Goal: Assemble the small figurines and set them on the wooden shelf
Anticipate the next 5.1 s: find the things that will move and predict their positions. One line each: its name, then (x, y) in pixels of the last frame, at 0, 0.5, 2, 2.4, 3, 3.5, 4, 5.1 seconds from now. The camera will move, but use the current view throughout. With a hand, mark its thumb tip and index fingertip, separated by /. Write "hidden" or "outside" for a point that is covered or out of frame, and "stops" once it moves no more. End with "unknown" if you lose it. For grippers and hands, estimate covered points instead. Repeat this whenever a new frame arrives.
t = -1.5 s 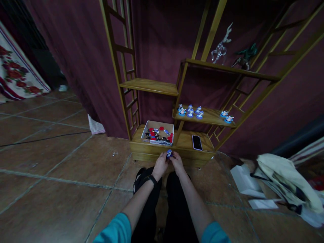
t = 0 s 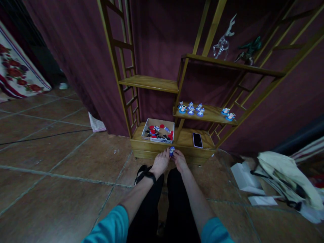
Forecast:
left hand: (170, 157)/(170, 149) (171, 156)/(171, 149) (171, 153)/(172, 149) (171, 154)/(171, 149) (171, 152)/(171, 149) (168, 150)/(169, 151) (167, 148)/(169, 152) (169, 152)/(168, 148)

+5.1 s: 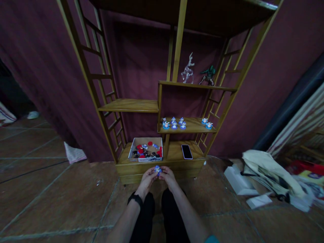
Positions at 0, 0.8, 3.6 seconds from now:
small purple and white figurine on a round base: (158, 170) (161, 168) (199, 119)
right hand: (159, 173)/(160, 169) (161, 170)/(161, 165) (200, 122)/(201, 120)

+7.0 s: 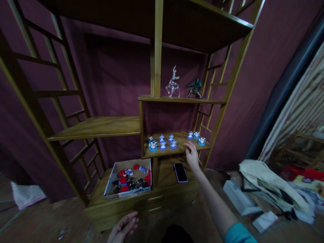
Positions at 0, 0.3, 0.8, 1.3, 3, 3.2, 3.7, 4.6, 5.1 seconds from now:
small purple and white figurine: hidden hidden (127, 174) (127, 174) (104, 184) (103, 184) (105, 184) (112, 181) (130, 179)
round purple figurine base: hidden hidden hidden hidden (110, 181) (110, 181) (110, 181) (117, 180) (121, 182)
left hand: (134, 219)/(137, 215) (128, 216)/(128, 214) (124, 185)/(124, 181) (108, 186)/(108, 182) (105, 185)/(101, 186) (103, 185)/(100, 186) (105, 184)/(101, 185) (111, 182)/(107, 183) (127, 182)/(125, 180)
right hand: (188, 150)/(185, 145) (171, 182)/(168, 178) (145, 192)/(142, 188) (135, 176)/(132, 176) (137, 177)/(135, 178) (132, 181)/(128, 182) (131, 179)/(129, 180) (130, 179)/(128, 181) (135, 181)/(133, 182)

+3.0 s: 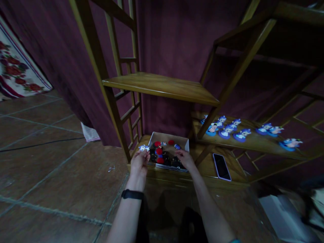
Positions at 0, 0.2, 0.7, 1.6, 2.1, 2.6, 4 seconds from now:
small purple and white figurine: (144, 148) (143, 147) (145, 148) (151, 148) (169, 153) (171, 153) (180, 157)
round purple figurine base: (159, 152) (159, 152) (159, 152) (168, 154) (178, 163) stops
left hand: (147, 151)/(144, 150) (146, 151)/(144, 150) (148, 150)/(145, 150) (154, 151)/(150, 150) (172, 157)/(168, 154) (175, 158)/(172, 154) (178, 163)/(176, 155)
right hand: (176, 154)/(174, 153) (170, 156)/(166, 155) (168, 152)/(166, 152) (171, 153)/(168, 154) (179, 160)/(177, 160) (177, 158)/(175, 157) (182, 157)/(180, 154)

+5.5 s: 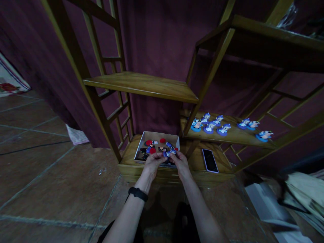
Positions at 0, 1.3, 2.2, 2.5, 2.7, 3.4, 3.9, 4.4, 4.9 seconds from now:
round purple figurine base: (166, 155) (166, 154) (165, 155) (166, 156) (166, 156) (167, 157) (167, 161) stops
right hand: (171, 153)/(170, 151) (171, 153)/(171, 151) (169, 155)/(170, 152) (170, 156)/(170, 153) (170, 156)/(170, 153) (168, 159)/(168, 153) (168, 162)/(168, 158) (170, 158)/(169, 154) (170, 158)/(170, 155)

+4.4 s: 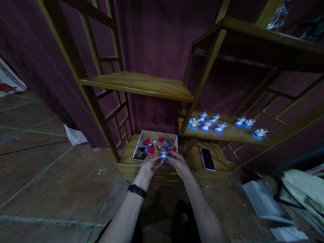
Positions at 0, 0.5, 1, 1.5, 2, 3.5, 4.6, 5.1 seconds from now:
small purple and white figurine: (164, 154) (165, 156) (164, 154) (164, 152) (163, 155) (165, 152) (164, 147) (164, 147)
round purple figurine base: (164, 159) (165, 160) (164, 158) (168, 155) (166, 157) (165, 156) (164, 152) (164, 151)

